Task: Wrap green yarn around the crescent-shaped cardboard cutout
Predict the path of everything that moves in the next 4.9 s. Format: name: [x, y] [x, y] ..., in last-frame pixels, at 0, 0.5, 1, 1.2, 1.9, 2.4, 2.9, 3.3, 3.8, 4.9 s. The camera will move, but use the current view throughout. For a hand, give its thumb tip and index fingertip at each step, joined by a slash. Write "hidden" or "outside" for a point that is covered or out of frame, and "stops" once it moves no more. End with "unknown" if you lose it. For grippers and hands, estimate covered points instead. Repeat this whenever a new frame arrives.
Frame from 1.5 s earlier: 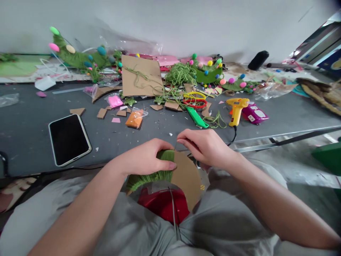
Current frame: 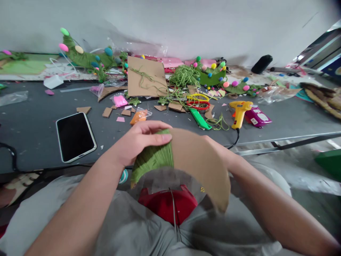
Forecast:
crescent cardboard cutout with green yarn: [180, 150] [177, 169] [174, 156] [174, 156] [174, 134] [173, 124] [182, 155] [178, 167] [173, 141] [181, 157]
left hand: [174, 136]/[174, 131] [181, 160]/[179, 154] [179, 146]/[180, 144] [180, 146]/[181, 145] [170, 124]/[166, 124] [163, 117]/[158, 114] [180, 142]/[176, 139] [183, 157]/[180, 149] [175, 131]/[172, 130] [179, 142]/[176, 141]
right hand: [188, 151]/[186, 154] [183, 144]/[182, 147] [187, 144]/[188, 149] [184, 144]/[185, 150] [184, 149]/[180, 150] [184, 148]/[180, 150] [184, 147]/[181, 149] [183, 145]/[181, 147] [185, 151]/[185, 154] [187, 152]/[183, 155]

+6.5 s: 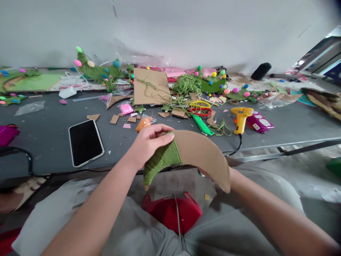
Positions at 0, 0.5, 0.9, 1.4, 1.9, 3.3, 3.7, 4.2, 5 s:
crescent cardboard cutout with green yarn: [182, 148] [182, 172] [178, 152] [177, 133] [182, 160] [177, 134] stops
left hand: [176, 136]/[175, 134] [185, 161]/[184, 158] [182, 142]/[181, 142] [169, 126]/[165, 123] [182, 147]/[180, 148] [170, 128]/[168, 123] [168, 123]/[164, 125] [163, 125]/[164, 128] [171, 126]/[171, 130]
right hand: [186, 151]/[188, 152] [188, 148]/[186, 149] [190, 154]/[188, 155] [188, 153]/[186, 156] [187, 159]/[188, 162] [186, 154]/[185, 158] [184, 154]/[183, 158] stops

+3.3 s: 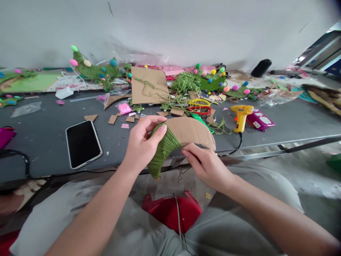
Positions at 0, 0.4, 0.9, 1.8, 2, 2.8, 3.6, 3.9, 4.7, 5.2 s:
crescent cardboard cutout with green yarn: [176, 134] [176, 133] [176, 135] [177, 135] [179, 135] [181, 157] [178, 159] [176, 148] [176, 144] [175, 134]
left hand: [168, 128]/[166, 122] [166, 123]/[162, 125] [161, 125]/[162, 128] [169, 126]/[169, 130] [168, 127]/[169, 128] [178, 146]/[176, 144] [183, 148]/[182, 147] [178, 136]/[176, 136] [176, 134]/[170, 134] [167, 126]/[162, 124]

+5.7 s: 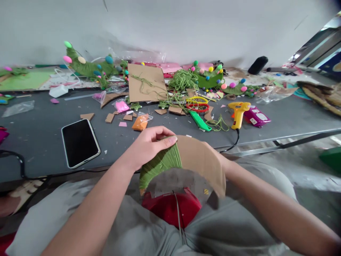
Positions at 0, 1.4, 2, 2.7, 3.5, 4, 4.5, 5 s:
crescent cardboard cutout with green yarn: [180, 152] [173, 140] [172, 130] [181, 188] [177, 145] [177, 134] [183, 174] [179, 171]
left hand: [178, 140]/[175, 140] [172, 131]/[170, 128] [163, 120]/[160, 117] [192, 182]/[185, 179] [178, 135]/[177, 135] [166, 124]/[165, 124] [188, 161]/[184, 158] [185, 159]/[184, 156]

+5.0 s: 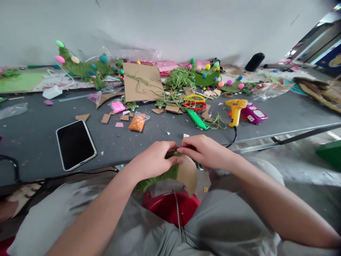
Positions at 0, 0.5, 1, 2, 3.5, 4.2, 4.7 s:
crescent cardboard cutout with green yarn: [176, 171] [171, 145] [173, 130] [180, 183] [181, 166] [174, 146] [175, 146]
left hand: [182, 158]/[181, 155] [173, 135]/[174, 136] [166, 123]/[163, 122] [185, 169]/[182, 161] [186, 154]/[188, 151] [177, 135]/[176, 136] [178, 133]/[176, 139]
right hand: [180, 151]/[187, 155] [182, 148]/[182, 156] [182, 146]/[184, 156] [188, 164]/[189, 169] [181, 144]/[184, 150] [186, 147]/[184, 150] [184, 149]/[183, 151]

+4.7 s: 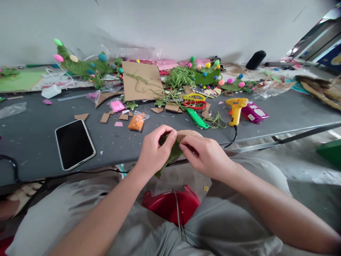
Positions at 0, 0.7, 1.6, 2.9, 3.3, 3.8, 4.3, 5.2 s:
crescent cardboard cutout with green yarn: [175, 146] [175, 139] [178, 131] [183, 124] [178, 122] [177, 121] [176, 121] [174, 122]
yellow hot glue gun: [236, 107] [236, 107] [236, 107] hidden [255, 104] [233, 130] [227, 133] [220, 139]
left hand: [177, 132]/[176, 138] [170, 129]/[171, 130] [164, 124]/[164, 124] [181, 127]/[179, 125] [178, 125]/[176, 126] [177, 127]/[173, 128] [176, 127]/[171, 128] [175, 128]/[169, 133]
right hand: [184, 148]/[183, 150] [181, 145]/[188, 154] [183, 134]/[186, 143] unknown

